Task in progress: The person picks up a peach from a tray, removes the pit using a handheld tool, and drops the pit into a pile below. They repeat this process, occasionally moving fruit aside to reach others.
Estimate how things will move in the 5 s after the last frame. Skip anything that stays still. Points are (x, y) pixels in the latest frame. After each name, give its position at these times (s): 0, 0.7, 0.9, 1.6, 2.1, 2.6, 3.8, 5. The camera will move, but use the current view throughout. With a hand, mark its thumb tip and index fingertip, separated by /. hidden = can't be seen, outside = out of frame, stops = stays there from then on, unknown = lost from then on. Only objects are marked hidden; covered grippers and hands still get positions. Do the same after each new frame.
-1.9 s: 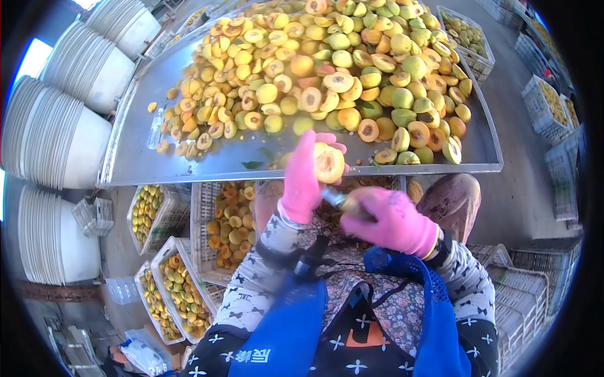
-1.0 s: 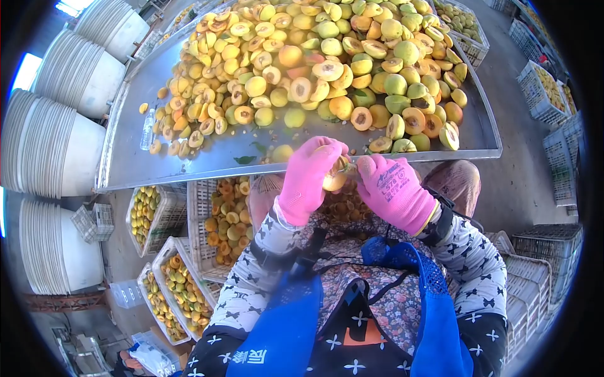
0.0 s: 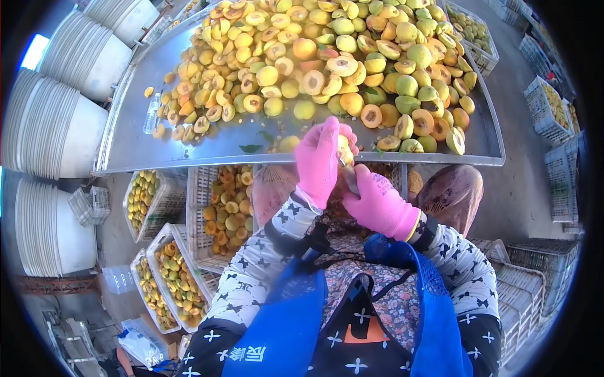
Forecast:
metal pitting tool with handle: (350, 176) (359, 182) (366, 189) (365, 191) (372, 199) hidden hidden (379, 117)
left hand: (329, 120)/(345, 132) (336, 120)/(355, 140) (334, 120)/(356, 141) (345, 205)/(333, 220) (267, 98)/(245, 88) (242, 36)/(225, 43) (281, 29)/(272, 35) (329, 129)/(340, 94)
right hand: (345, 191)/(355, 181) (353, 207)/(353, 208) (363, 215)/(362, 213) (363, 206)/(369, 193) (370, 215)/(378, 201) (366, 206)/(371, 195) (370, 214)/(368, 206) (363, 139)/(374, 123)

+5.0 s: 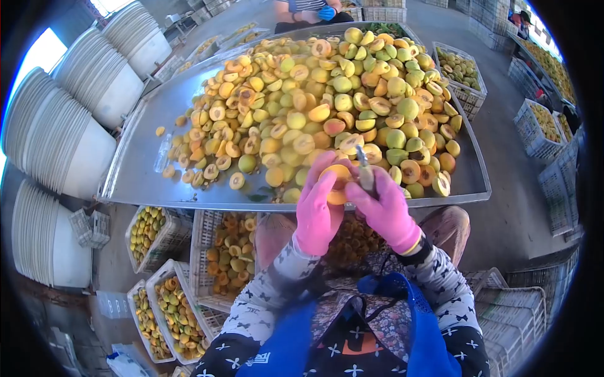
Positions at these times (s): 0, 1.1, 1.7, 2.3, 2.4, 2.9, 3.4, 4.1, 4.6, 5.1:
metal pitting tool with handle: (365, 173) (345, 216) (348, 225) (355, 256) (373, 257) (366, 232) (345, 195) (356, 190) (352, 197) (352, 202)
orange-yellow peach half: (337, 184) (335, 199) (346, 196) (298, 226) (256, 249) hidden hidden hidden hidden hidden
yellow peach half: hidden hidden hidden hidden hidden (275, 173) (326, 185) (333, 185) stops
left hand: (324, 186)/(333, 156) (337, 191)/(335, 177) (336, 182)/(344, 181) (301, 204)/(311, 213) (261, 220)/(262, 220) (282, 173)/(282, 160) (333, 182)/(334, 166) (320, 176)/(335, 168) (317, 177)/(332, 163) (324, 172)/(333, 166)
right hand: (351, 192)/(361, 178) (342, 231)/(349, 219) (338, 245)/(339, 241) (361, 270)/(365, 263) (371, 267)/(377, 257) (368, 247)/(369, 230) (345, 205)/(353, 194) (358, 198)/(363, 188) (350, 207)/(357, 194) (356, 212)/(363, 200)

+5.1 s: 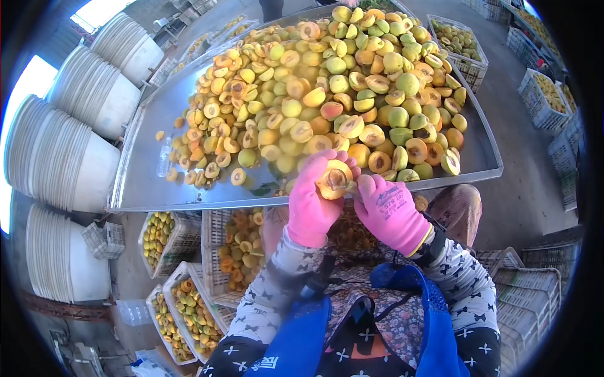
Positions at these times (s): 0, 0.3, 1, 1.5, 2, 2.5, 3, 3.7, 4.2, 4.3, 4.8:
metal pitting tool with handle: (355, 190) (349, 196) (355, 212) (367, 218) (361, 230) (348, 235) (352, 243) (388, 210) (343, 191) (348, 188) (349, 207)
yellow peach half: (333, 179) (338, 183) (348, 188) (367, 190) (349, 214) (335, 215) (335, 223) hidden hidden hidden hidden
small yellow peach half: (238, 176) (238, 176) (238, 176) (238, 176) (238, 176) (238, 176) (238, 176) (248, 171) (324, 176) (332, 177) (340, 189)
left hand: (319, 162)/(329, 154) (338, 170)/(333, 158) (345, 168)/(354, 180) (350, 168)/(373, 185) (341, 183)/(360, 196) (316, 187)/(339, 200) (323, 194)/(338, 209) (257, 174)/(245, 167) (328, 174)/(324, 151) (337, 175)/(335, 151) (332, 174)/(336, 164)
right hand: (361, 201)/(366, 187) (352, 210)/(359, 197) (350, 236)/(352, 235) (362, 237)/(357, 226) (360, 250)/(360, 247) (345, 252)/(346, 246) (358, 269)/(356, 266) (388, 225)/(389, 213) (341, 205)/(345, 177) (347, 202)/(352, 177) (348, 221)/(354, 206)

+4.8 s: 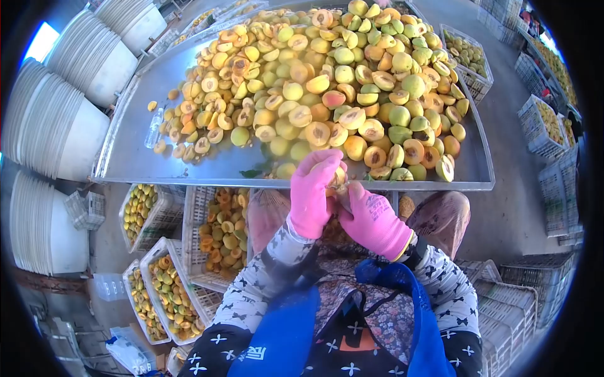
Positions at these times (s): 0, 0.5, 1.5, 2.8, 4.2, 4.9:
metal pitting tool with handle: (343, 198) (362, 187) (350, 199) (339, 216) (343, 228) (325, 244)
small yellow peach half: (337, 178) (335, 162) (342, 179) (332, 190) (336, 211) (328, 211)
left hand: (333, 162)/(337, 152) (315, 161)/(331, 134) (336, 150)/(353, 157) (312, 168)/(333, 182) (318, 180)/(341, 200) (325, 175)/(342, 209)
right hand: (340, 211)/(348, 197) (357, 203)/(365, 187) (346, 212)/(354, 193) (333, 235)/(332, 231) (340, 247)/(341, 245) (328, 266)/(326, 264)

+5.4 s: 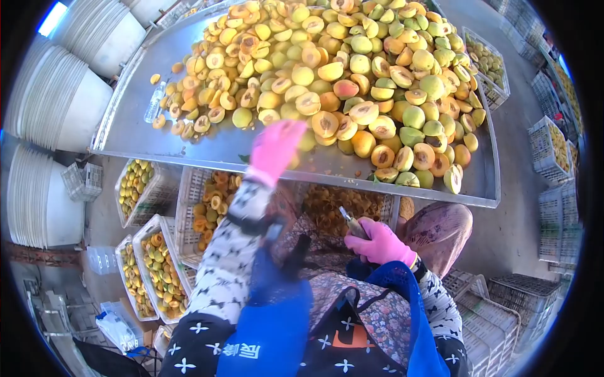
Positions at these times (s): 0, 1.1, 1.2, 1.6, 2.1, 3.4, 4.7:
metal pitting tool with handle: (354, 225) (367, 173) (357, 176) (359, 192) (354, 204) (357, 230) (381, 207)
large yellow peach half: (325, 123) (344, 182) (337, 191) (331, 176) (337, 187) hidden hidden
orange-yellow peach half: hidden hidden hidden hidden hidden (329, 148) (311, 149)
left hand: (304, 127)/(295, 127) (352, 191)/(363, 164) (349, 189)/(355, 167) (321, 162)/(347, 147) (348, 179)/(351, 163) (253, 155)/(256, 151) (302, 146)/(308, 132)
right hand: (348, 241)/(355, 239) (352, 195)/(362, 167) (352, 192)/(361, 163) (357, 204)/(372, 196) (352, 218)/(362, 204) (358, 244)/(367, 232) (378, 219)/(384, 212)

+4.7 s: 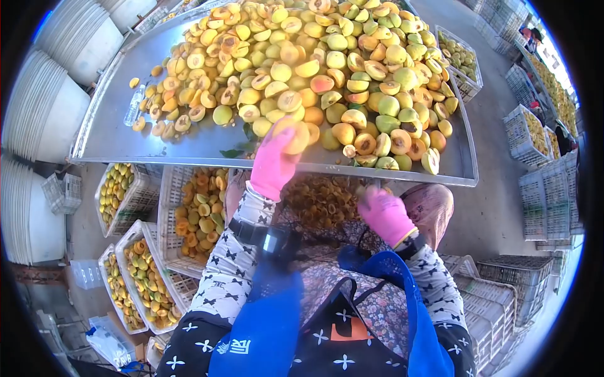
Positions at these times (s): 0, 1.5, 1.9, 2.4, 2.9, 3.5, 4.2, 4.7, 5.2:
metal pitting tool with handle: (363, 192) (334, 198) (338, 215) (360, 219) (373, 189) (373, 189) (352, 167) (343, 181) (334, 176)
orange-yellow peach half: (293, 137) (333, 171) (307, 178) hidden hidden hidden hidden hidden hidden
yellow peach half: (354, 119) (354, 119) (354, 119) (354, 119) (354, 119) (329, 121) (334, 156) (332, 160) (333, 149)
brown peach pit: (349, 151) (349, 151) (349, 151) (344, 181) (338, 208) hidden hidden hidden hidden
left hand: (285, 133)/(290, 121) (334, 148)/(341, 154) (302, 152)/(313, 156) (339, 160)/(340, 152) (340, 169)/(337, 155) (331, 117)/(334, 105) (345, 162)/(344, 138) (334, 135)/(340, 137) (318, 121)/(335, 133)
right hand: (362, 203)/(367, 197) (323, 219)/(325, 215) (333, 237)/(335, 236) (362, 234)/(369, 222) (374, 200)/(381, 188) (377, 205)/(377, 186) (354, 181)/(363, 159) (335, 196)/(345, 183) (325, 194)/(338, 180)

